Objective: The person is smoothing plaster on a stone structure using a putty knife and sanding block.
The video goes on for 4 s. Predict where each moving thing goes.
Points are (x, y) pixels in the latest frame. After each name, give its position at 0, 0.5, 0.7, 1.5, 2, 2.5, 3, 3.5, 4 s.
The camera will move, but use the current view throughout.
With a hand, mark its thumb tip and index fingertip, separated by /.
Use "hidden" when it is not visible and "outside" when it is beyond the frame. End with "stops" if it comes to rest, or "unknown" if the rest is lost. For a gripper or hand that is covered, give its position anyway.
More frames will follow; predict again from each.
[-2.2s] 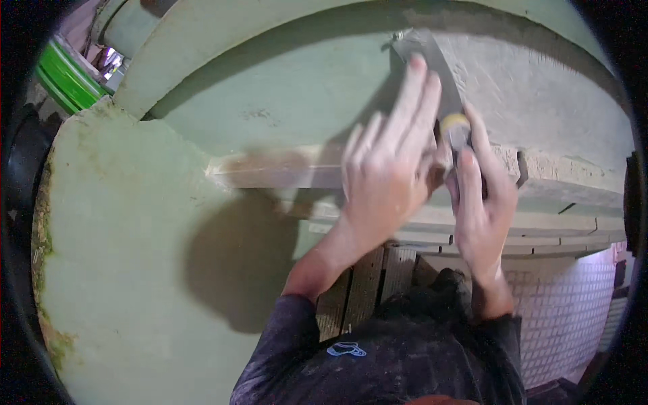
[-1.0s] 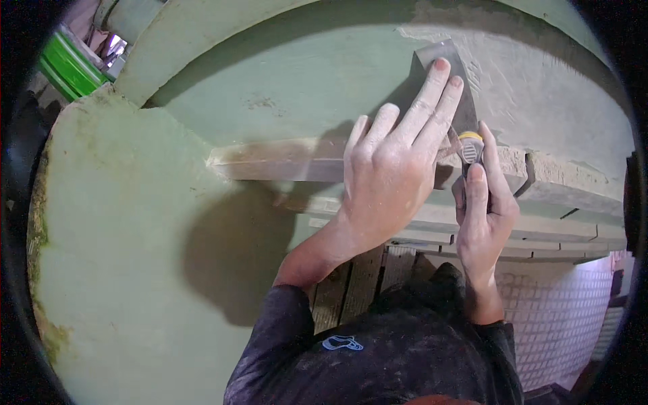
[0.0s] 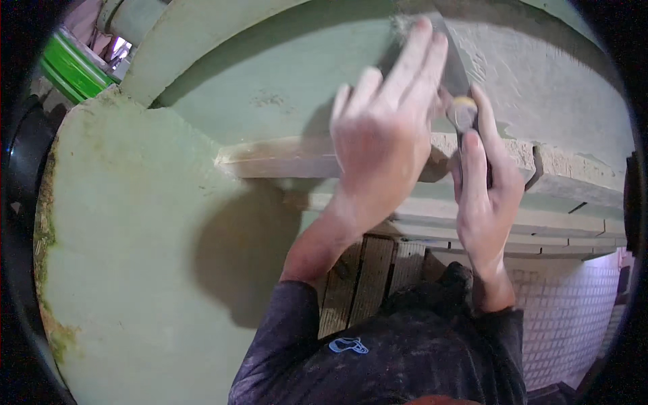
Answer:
putty knife with yellow and black handle: (461, 99) (466, 123) (443, 79) (460, 141) (507, 226) (503, 264) (494, 282) (498, 295) (548, 217)
folded reddish-brown sandpaper: (451, 129) (446, 126) (421, 83) (425, 195) (421, 235) (457, 268) (485, 284) (482, 291) (514, 263)
left hand: (435, 104)/(433, 46) (431, 120)/(436, 60) (419, 97)/(419, 36) (429, 148)/(435, 97) (423, 226)/(421, 216) (447, 257)/(443, 253) (478, 277)/(473, 277) (475, 286)/(468, 282) (535, 265)/(508, 234)
right hand: (468, 137)/(473, 94) (473, 154)/(476, 114) (466, 125)/(469, 78) (463, 174)/(466, 137) (498, 249)/(506, 225) (510, 268)/(498, 271) (506, 282)/(500, 267) (505, 297)/(496, 298) (557, 233)/(549, 211)

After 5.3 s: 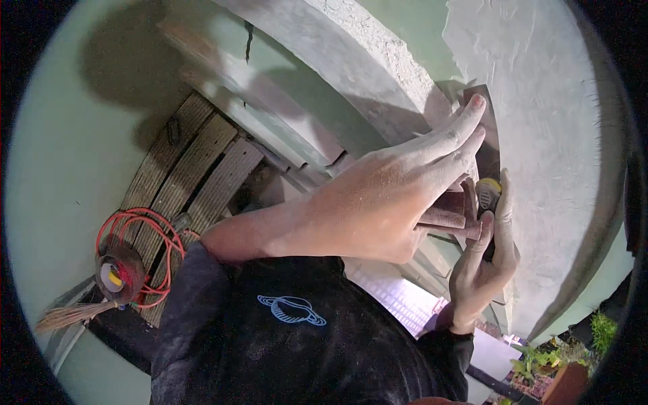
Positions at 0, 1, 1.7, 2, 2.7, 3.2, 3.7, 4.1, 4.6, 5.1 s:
putty knife with yellow and black handle: (488, 179) (478, 155) (463, 127) (461, 140) (451, 147) (443, 134) (453, 80) (419, 109) (438, 48) (424, 120)
folded reddish-brown sandpaper: (446, 210) (426, 177) (415, 158) (416, 171) (406, 174) (394, 160) (401, 117) (358, 122) (371, 71) (374, 118)
left hand: (427, 216)/(476, 135) (390, 168)/(470, 97) (386, 148)/(452, 84) (385, 154)/(456, 96) (379, 148)/(442, 95) (372, 137)/(442, 89) (389, 116)/(451, 55) (355, 135)/(424, 64) (366, 83)/outside (358, 123)/(453, 60)
right hand: (488, 215)/(502, 175) (460, 198)/(486, 163) (455, 177)/(476, 148) (454, 179)/(469, 154) (443, 177)/(464, 148) (434, 175)/(456, 143) (449, 132)/(468, 102) (408, 151)/(432, 122) (411, 93)/(443, 70) (404, 157)/(433, 137)

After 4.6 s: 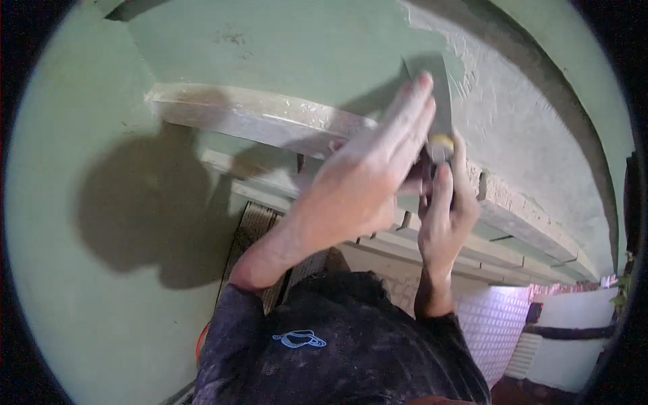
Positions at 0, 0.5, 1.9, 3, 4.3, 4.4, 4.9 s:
putty knife with yellow and black handle: (440, 137) (451, 184) (452, 179) (433, 113) (417, 84) (416, 94) (445, 143)
folded reddish-brown sandpaper: (415, 179) (426, 204) (432, 204) (399, 151) hidden hidden (417, 157)
left hand: (414, 184)/(427, 111) (418, 207)/(452, 144) (419, 199)/(447, 146) (395, 124)/(417, 45) (376, 99)/(403, 30) (371, 110)/(397, 41) (411, 147)/(439, 86)
right hand: (438, 173)/(447, 141) (449, 212)/(460, 185) (451, 206)/(458, 178) (427, 140)/(434, 106) (423, 120)/(426, 86) (421, 129)/(421, 95) (445, 169)/(454, 138)

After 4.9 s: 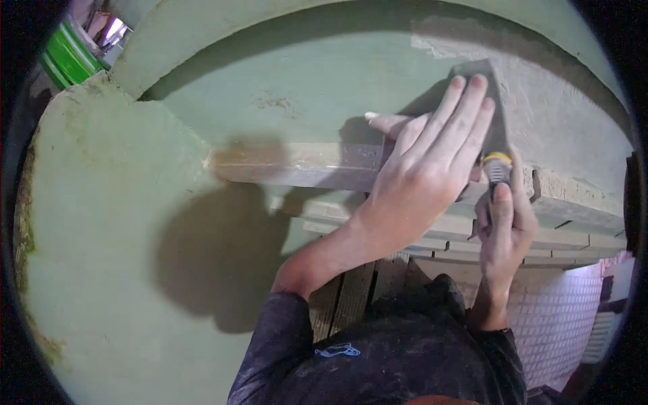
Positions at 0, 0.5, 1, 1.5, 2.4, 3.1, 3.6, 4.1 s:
putty knife with yellow and black handle: (496, 155) (487, 131) (488, 148) (498, 143) (454, 95) (479, 129) (470, 159) (468, 131)
folded reddish-brown sandpaper: (474, 177) (477, 166) (475, 176) (483, 172) hidden hidden (455, 180) (452, 147)
left hand: (467, 167)/(478, 103) (463, 156)/(454, 87) (464, 162)/(456, 98) (475, 164)/(463, 94) (429, 127)/(417, 56) unknown
right hand: (500, 181)/(503, 145) (493, 172)/(492, 132) (490, 182)/(493, 143) (502, 177)/(502, 137) (470, 138)/(472, 90) (484, 171)/(489, 131) (478, 186)/(480, 148) (473, 167)/(477, 128)

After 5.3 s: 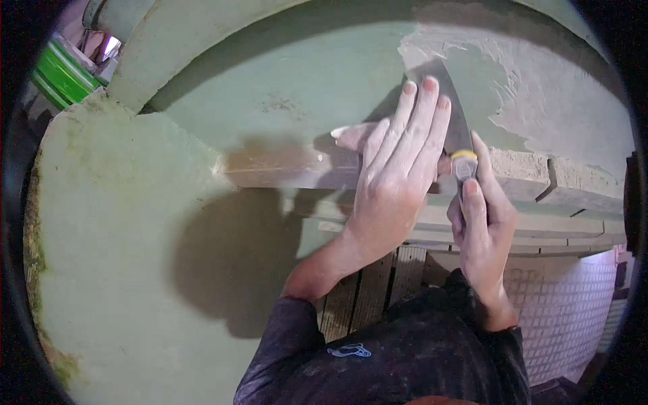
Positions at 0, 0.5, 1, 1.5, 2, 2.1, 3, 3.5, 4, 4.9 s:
putty knife with yellow and black handle: (463, 153) (471, 120) (460, 153) (479, 241) (485, 269) (487, 284) hidden hidden hidden (621, 177)
folded reddish-brown sandpaper: (442, 167) (451, 132) (440, 161) (406, 277) (454, 313) (484, 306) (496, 304) (480, 302) (463, 291) (408, 315)
left hand: (438, 148)/(441, 88) (431, 131)/(442, 64) (419, 162)/(437, 98) (395, 258)/(398, 248) (445, 297)/(440, 291) (471, 296)/(466, 291) (492, 286)/(487, 282) (478, 284)/(467, 280) (462, 273)/(450, 269) (398, 295)/(395, 292)
right hand: (474, 170)/(474, 130) (477, 148)/(471, 109) (467, 186)/(468, 141) (475, 262)/(476, 248) (492, 278)/(481, 265) (496, 292)/(485, 281) unknown

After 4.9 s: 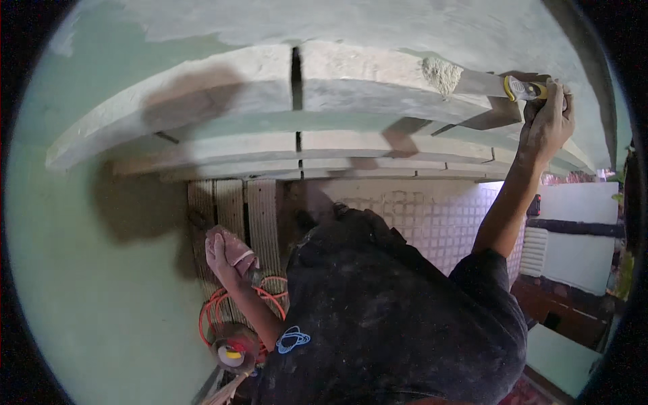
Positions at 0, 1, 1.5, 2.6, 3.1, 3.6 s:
putty knife with yellow and black handle: (504, 87) (567, 146) (574, 155) (418, 47) (107, 76) (317, 18)
folded reddish-brown sandpaper: (235, 253) (227, 253) (227, 237) (231, 242) (244, 218) (271, 208)
left hand: (216, 235)/(217, 231) (208, 230)/(212, 225) (212, 217)/(213, 211) (214, 227)/(216, 223) (232, 202)/(234, 197) (263, 190)/(263, 185)
right hand: (550, 79)/(544, 81) (595, 166)/(592, 168) (598, 161)/(596, 164) (504, 29)/(521, 44) (108, 3)/outside outside

